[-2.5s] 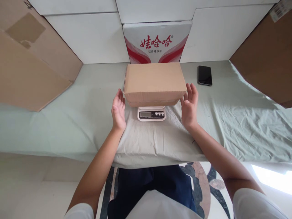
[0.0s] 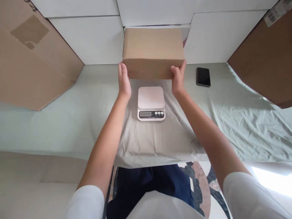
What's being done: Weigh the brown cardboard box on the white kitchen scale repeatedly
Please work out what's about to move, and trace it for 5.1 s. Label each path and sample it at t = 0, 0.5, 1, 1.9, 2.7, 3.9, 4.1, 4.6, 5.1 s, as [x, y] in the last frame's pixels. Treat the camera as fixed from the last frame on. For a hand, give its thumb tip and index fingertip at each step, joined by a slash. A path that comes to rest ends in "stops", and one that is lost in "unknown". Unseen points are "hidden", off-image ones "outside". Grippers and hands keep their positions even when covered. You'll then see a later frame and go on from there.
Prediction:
small brown cardboard box: [153, 54] [150, 69] [152, 69] [152, 69] [147, 57] [153, 86] stops
right hand: [175, 64]/[177, 54] [169, 70]/[168, 67] [222, 51]/[217, 47] [171, 73]/[170, 66] [166, 65]/[168, 53] [172, 104]/[173, 87] [173, 103]/[174, 86] [204, 91]/[208, 75] [203, 91]/[207, 78]

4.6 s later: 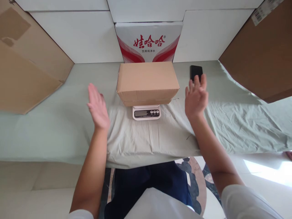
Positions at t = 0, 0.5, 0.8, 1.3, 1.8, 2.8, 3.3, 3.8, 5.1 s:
small brown cardboard box: [147, 84] [147, 84] [147, 84] [147, 84] [147, 84] [147, 84] [143, 55] [145, 68] [145, 69]
left hand: [85, 103]/[93, 83] [83, 104]/[89, 85] [86, 104]/[91, 85] [91, 103]/[99, 86] [105, 105]/[110, 88] [128, 103]/[124, 88] [113, 65]/[123, 63] [120, 70]/[127, 68] [105, 71]/[111, 68]
right hand: [197, 88]/[201, 73] [197, 88]/[200, 75] [198, 88]/[200, 76] [193, 89]/[194, 78] [179, 96]/[179, 81] [169, 97]/[168, 84] [163, 61]/[164, 51] [162, 69]/[163, 65] [172, 70]/[173, 65]

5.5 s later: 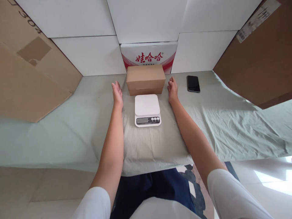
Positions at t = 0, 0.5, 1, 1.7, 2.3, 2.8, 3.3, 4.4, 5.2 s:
small brown cardboard box: [146, 80] [146, 80] [146, 80] [146, 80] [145, 79] [146, 84] [150, 95] stops
left hand: [110, 83]/[117, 79] [112, 83]/[118, 79] [116, 83]/[125, 79] [118, 82]/[131, 79] [118, 82]/[130, 79] [114, 99]/[127, 90] [122, 109]/[129, 100] [123, 109]/[128, 100] [114, 110]/[119, 96]
right hand: [170, 80]/[171, 76] [169, 81]/[170, 76] [164, 81]/[161, 76] [161, 84]/[159, 76] [160, 84]/[159, 74] [166, 97]/[166, 81] [167, 109]/[169, 94] [167, 108]/[168, 93] [176, 102]/[179, 89]

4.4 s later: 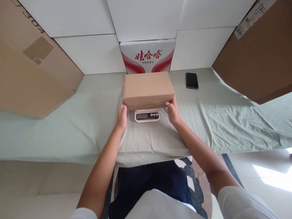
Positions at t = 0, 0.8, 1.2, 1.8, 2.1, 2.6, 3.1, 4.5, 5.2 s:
left hand: [123, 105]/[128, 96] [114, 105]/[119, 93] [113, 105]/[118, 92] stops
right hand: [165, 103]/[166, 89] [174, 97]/[177, 85] [174, 97]/[176, 86] [172, 97]/[174, 87] [172, 97]/[173, 87] [171, 99]/[172, 88] [169, 100]/[169, 89] [169, 100]/[169, 88] [168, 101]/[167, 90]

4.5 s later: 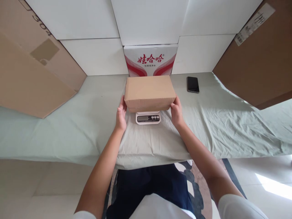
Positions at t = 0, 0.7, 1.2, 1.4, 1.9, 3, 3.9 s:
small brown cardboard box: [150, 94] [150, 94] [149, 94] [149, 94] [150, 94] [150, 92] [146, 78]
left hand: [117, 108]/[125, 95] [118, 108]/[126, 96] [119, 108]/[128, 97] [119, 108]/[127, 97] [121, 108]/[129, 98] [121, 108]/[131, 97] [123, 81]/[132, 79]
right hand: [170, 104]/[170, 92] [169, 105]/[168, 94] [169, 105]/[168, 93] [168, 105]/[168, 94] [168, 105]/[167, 95] [166, 106]/[167, 94] [159, 82]/[160, 75]

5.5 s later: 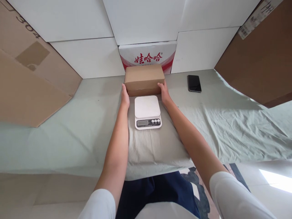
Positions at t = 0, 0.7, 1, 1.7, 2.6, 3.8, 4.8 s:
small brown cardboard box: [144, 80] [149, 94] [148, 95] [148, 95] [148, 95] [149, 89] [145, 79]
left hand: [122, 83]/[131, 81] [120, 115]/[128, 102] [119, 116]/[127, 102] [117, 115]/[124, 100] [101, 112]/[107, 97] [118, 106]/[128, 93] [103, 86]/[112, 81]

